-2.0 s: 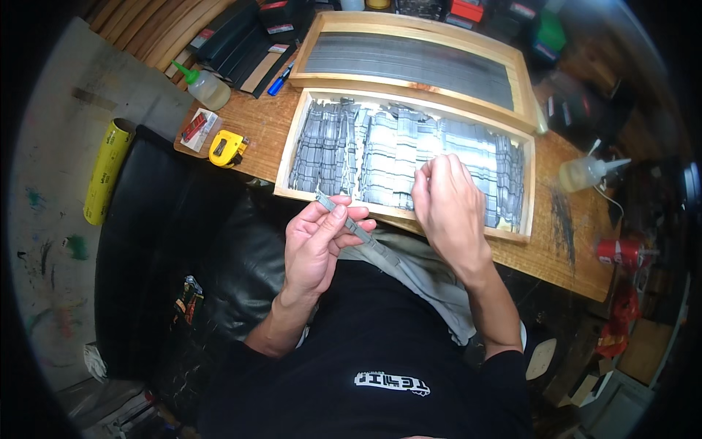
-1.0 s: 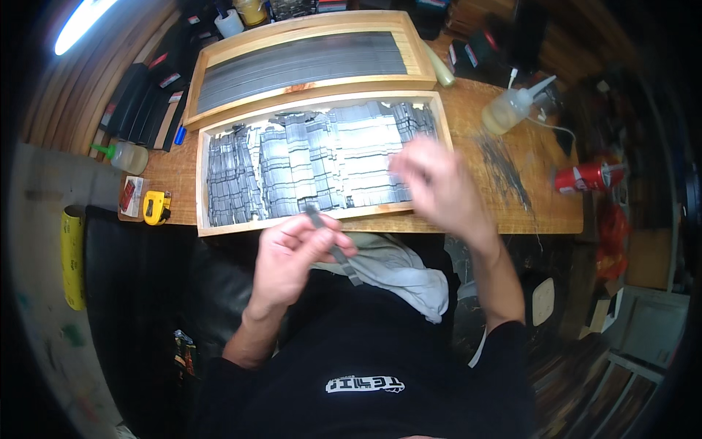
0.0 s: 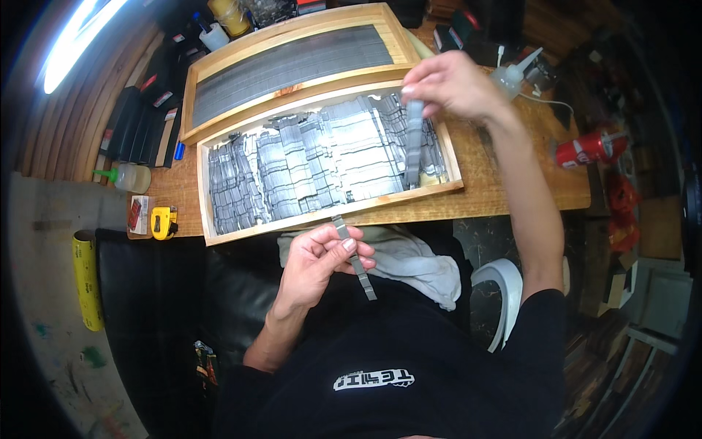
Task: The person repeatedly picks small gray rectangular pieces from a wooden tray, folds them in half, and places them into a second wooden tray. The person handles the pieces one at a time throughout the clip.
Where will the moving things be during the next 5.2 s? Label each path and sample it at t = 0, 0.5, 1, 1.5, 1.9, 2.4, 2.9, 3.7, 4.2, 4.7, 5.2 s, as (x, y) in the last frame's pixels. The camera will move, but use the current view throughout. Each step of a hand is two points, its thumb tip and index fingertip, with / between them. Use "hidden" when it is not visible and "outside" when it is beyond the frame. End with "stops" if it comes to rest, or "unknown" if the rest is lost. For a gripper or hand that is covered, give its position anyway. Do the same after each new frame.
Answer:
gray strip of brad nails: (355, 260) (389, 283) (393, 293) (392, 282) (390, 268) (389, 267) (389, 267) (392, 287) (396, 285) (396, 284) (406, 229)
wider gray strip of brad nails: (414, 143) (405, 283) (403, 291) (401, 282) (398, 268) (398, 266) (398, 266) (400, 286) (404, 285) (404, 283) (414, 265)
left hand: (349, 240)/(360, 235) (394, 265)/(400, 263) (397, 271)/(404, 277) (400, 268)/(404, 266) (395, 245)/(400, 246) (400, 251)/(404, 247) (399, 252)/(403, 248) (401, 272)/(403, 274) (407, 275)/(411, 267) (404, 272)/(410, 267) (410, 225)/(425, 210)
right hand: (406, 88)/(403, 85) (397, 243)/(397, 236) (389, 254)/(387, 243) (407, 321)/(417, 296) (397, 314)/(394, 300) (385, 317)/(384, 306) (388, 314)/(387, 304) (503, 229)/(448, 217) (499, 250)/(459, 220) (498, 241)/(457, 225) (411, 229)/(407, 214)

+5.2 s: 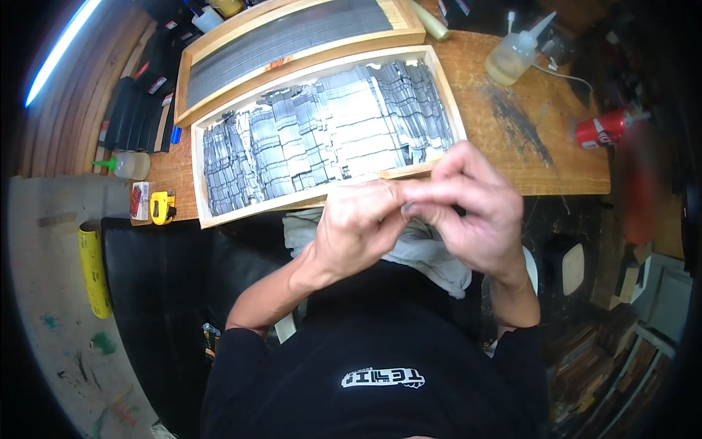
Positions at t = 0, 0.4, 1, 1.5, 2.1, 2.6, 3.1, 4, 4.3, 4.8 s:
gray strip of brad nails: (406, 210) (420, 229) (378, 237) (368, 257) (365, 263) (374, 257) (366, 246) (363, 253) stops
wider gray strip of brad nails: (417, 250) (426, 229) (386, 237) hidden hidden (380, 257) hidden hidden hidden hidden
left hand: (413, 205)/(429, 188) (429, 245)/(434, 237) (387, 247)/(389, 244) (373, 263)/(375, 252) (375, 268)/(380, 257) (381, 233)/(388, 234) (377, 254)/(379, 252) (371, 260)/(373, 250) stops
right hand: (411, 210)/(406, 192) (415, 221)/(418, 213) (378, 240)/(375, 232) (364, 264)/(360, 253) (365, 266)/(365, 257) (376, 217)/(368, 223) (361, 246)/(361, 236) (363, 259)/(362, 246) stops

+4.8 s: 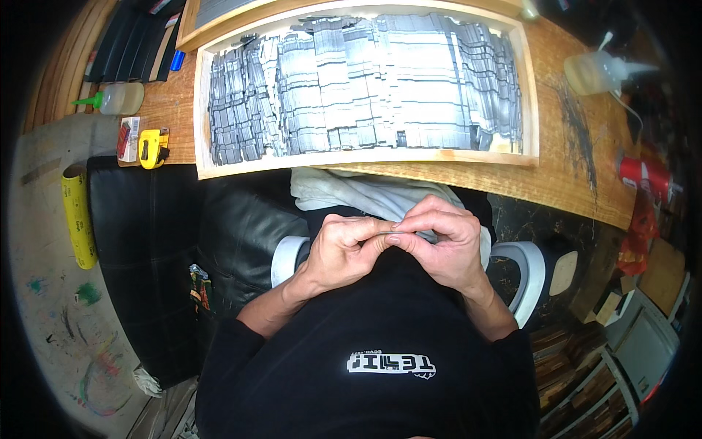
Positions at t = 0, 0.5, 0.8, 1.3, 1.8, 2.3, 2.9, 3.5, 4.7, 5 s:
gray strip of brad nails: (391, 232) (391, 230) (392, 230) (393, 228) (384, 222) (470, 201) (430, 258) (399, 231) (398, 237) (401, 236)
wider gray strip of brad nails: hidden hidden hidden hidden (499, 222) (521, 211) (438, 261) hidden hidden hidden
left hand: (395, 238)/(400, 226) (395, 235)/(400, 224) (397, 235)/(401, 224) (399, 234)/(403, 223) (394, 222)/(401, 212) (475, 202)/(496, 188) (447, 246)/(454, 243) (407, 235)/(409, 227) (411, 243)/(413, 231) (409, 245)/(412, 236)
right hand: (390, 239)/(395, 227) (390, 239)/(397, 227) (393, 236)/(401, 227) (399, 233)/(401, 224) (513, 212)/(516, 211) (513, 213)/(525, 206) (436, 224)/(435, 213) (404, 228)/(404, 220) (408, 244)/(411, 231) (406, 244)/(408, 231)

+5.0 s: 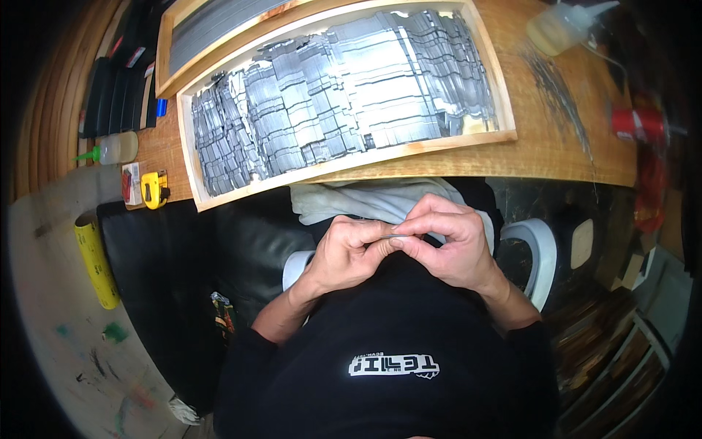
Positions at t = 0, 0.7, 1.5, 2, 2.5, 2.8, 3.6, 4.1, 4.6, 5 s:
gray strip of brad nails: (393, 236) (391, 229) (390, 231) (392, 234) (389, 235) (389, 237) (391, 237) (396, 233) (417, 226) (597, 138)
left hand: (403, 243)/(405, 234) (404, 237)/(400, 241) (402, 238)/(400, 239) (404, 239)/(406, 229) (402, 242)/(396, 241) (402, 242)/(396, 244) (405, 242)/(405, 234) (411, 239)/(411, 230) (410, 234)/(416, 219) (420, 213)/(431, 192)
right hand: (398, 243)/(396, 230) (390, 236)/(395, 227) (389, 240)/(393, 226) (396, 241)/(393, 227) (393, 244)/(388, 229) (392, 246)/(390, 231) (393, 242)/(394, 232) (401, 237)/(400, 226) (422, 220)/(421, 214) (607, 101)/(604, 94)

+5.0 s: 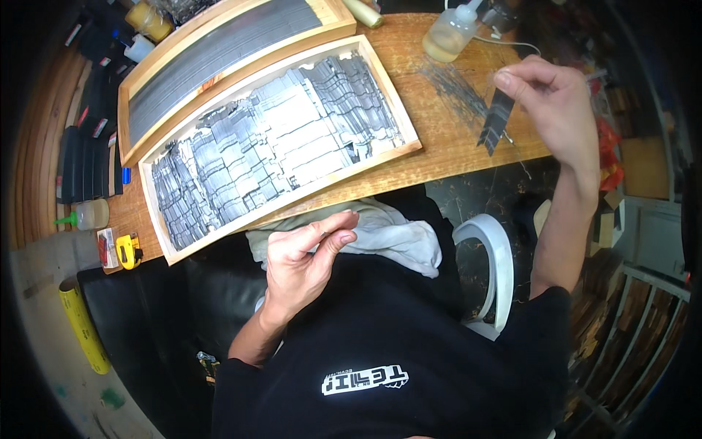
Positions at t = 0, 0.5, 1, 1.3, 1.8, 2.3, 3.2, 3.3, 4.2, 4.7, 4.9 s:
gray strip of brad nails: (495, 119) (356, 194) (350, 231) (366, 234) (391, 211) (385, 246) (384, 259) (382, 261) (375, 241) (327, 160) (303, 84)
wider gray strip of brad nails: (500, 121) (422, 181) (358, 229) (372, 233) (396, 211) (390, 246) (389, 258) (388, 261) (384, 242) (336, 159) (310, 81)
left hand: (349, 232)/(352, 212) (362, 195)/(372, 179) (346, 212)/(356, 209) (373, 228)/(376, 220) (369, 222)/(376, 207) (389, 218)/(394, 212) (394, 242)/(399, 241) (390, 244)/(395, 244) (376, 249)/(379, 237) (337, 135)/(288, 66) (321, 98)/(290, 49)
right hand: (495, 82)/(492, 77) (361, 205)/(352, 190) (384, 286)/(374, 274) (382, 277)/(374, 270) (388, 246)/(384, 242) (391, 290)/(385, 286) (379, 213)/(377, 222) (367, 224)/(367, 227) (365, 250)/(356, 230) (304, 121)/(286, 111) (272, 33)/(265, 33)

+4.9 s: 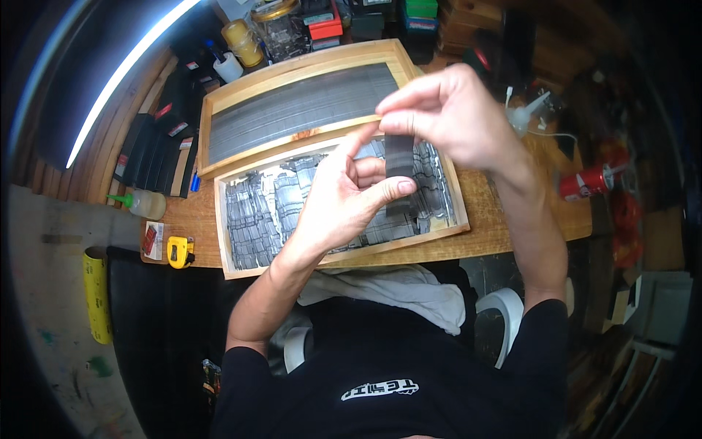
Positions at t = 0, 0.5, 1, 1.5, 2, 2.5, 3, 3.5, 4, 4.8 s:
gray strip of brad nails: (398, 167) (377, 108) (370, 89) (336, 73) (338, 74) (345, 77) (378, 71) (383, 71) (363, 61) (375, 63)
wider gray strip of brad nails: (405, 167) (384, 106) (384, 84) (408, 77) (407, 87) stops
thin gray strip of brad nails: hidden hidden hidden hidden hidden hidden hidden (387, 65) (408, 66) (413, 87)
left hand: (410, 183)/(386, 129) (393, 126)/(393, 128) (387, 103)/(389, 103) (356, 81)/(357, 77) (359, 85)/(361, 80) (359, 84)/(365, 85) (390, 76)/(396, 81) (393, 78)/(394, 82) (375, 68)/(380, 69) (384, 72)/(389, 74)
right hand: (385, 120)/(377, 115) (373, 74)/(369, 62) (374, 54)/(370, 45) (390, 47)/(389, 41) (390, 63)/(391, 56) (378, 44)/(379, 41) (368, 39)/(364, 29) (381, 43)/(377, 32) (397, 39)/(395, 32) (394, 53)/(390, 46)

